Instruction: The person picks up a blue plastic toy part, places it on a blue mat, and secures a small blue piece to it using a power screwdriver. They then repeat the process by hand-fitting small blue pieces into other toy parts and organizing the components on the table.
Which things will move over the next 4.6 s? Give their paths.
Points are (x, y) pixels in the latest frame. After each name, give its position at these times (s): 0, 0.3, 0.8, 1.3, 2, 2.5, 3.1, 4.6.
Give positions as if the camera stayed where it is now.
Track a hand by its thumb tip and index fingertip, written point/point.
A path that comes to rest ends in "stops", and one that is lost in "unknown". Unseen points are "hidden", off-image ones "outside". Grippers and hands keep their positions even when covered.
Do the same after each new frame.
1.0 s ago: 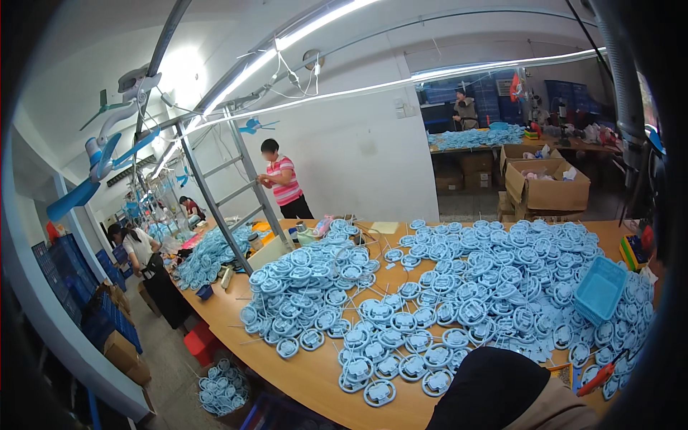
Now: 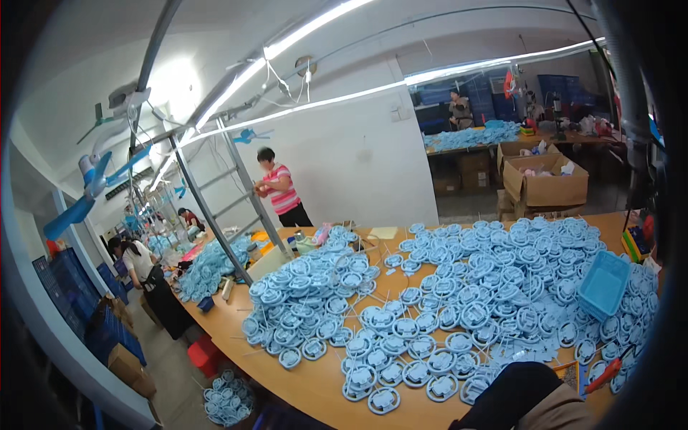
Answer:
round blue plastic toy part: (476, 389) (476, 389) (476, 389) (506, 356) (482, 375) (427, 389) (421, 385) (354, 343)
small flat blue piece: hidden hidden hidden hidden hidden hidden (495, 345) (473, 378)
left hand: outside outside outside outside (472, 404)/(470, 392) (432, 398)/(423, 396) (426, 394)/(420, 389) (367, 352)/(348, 344)
right hand: outside outside (488, 400)/(483, 397) (508, 376)/(508, 364) (499, 364)/(498, 360) (501, 361)/(502, 353) (501, 346)/(502, 345) (475, 384)/(475, 378)

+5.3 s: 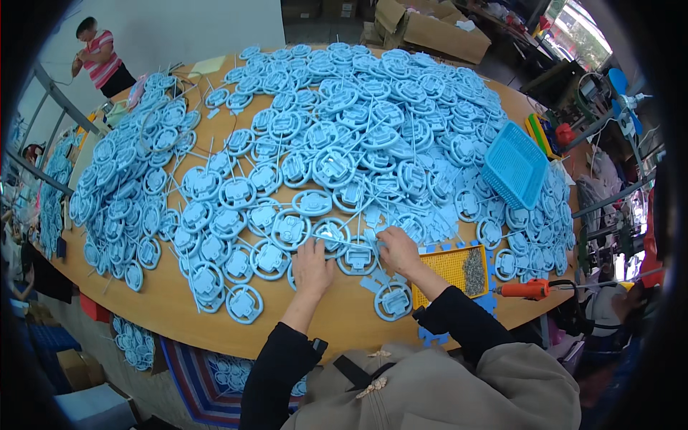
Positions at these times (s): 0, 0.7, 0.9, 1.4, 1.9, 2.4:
round blue plastic toy part: (330, 235) (335, 249) (337, 255) (319, 262) (282, 240) (304, 248)
small flat blue piece: hidden hidden hidden (369, 237) (311, 242) (314, 251)
left hand: (331, 260)/(323, 242) (348, 259)/(333, 234) (349, 267)/(331, 235) (306, 266)/(308, 254) (285, 251)/(271, 245) (315, 264)/(291, 248)
right hand: (383, 246)/(379, 237) (379, 233)/(378, 226) (384, 239)/(377, 229) (375, 239)/(372, 234) (324, 243)/(323, 242) (322, 244)/(321, 231)

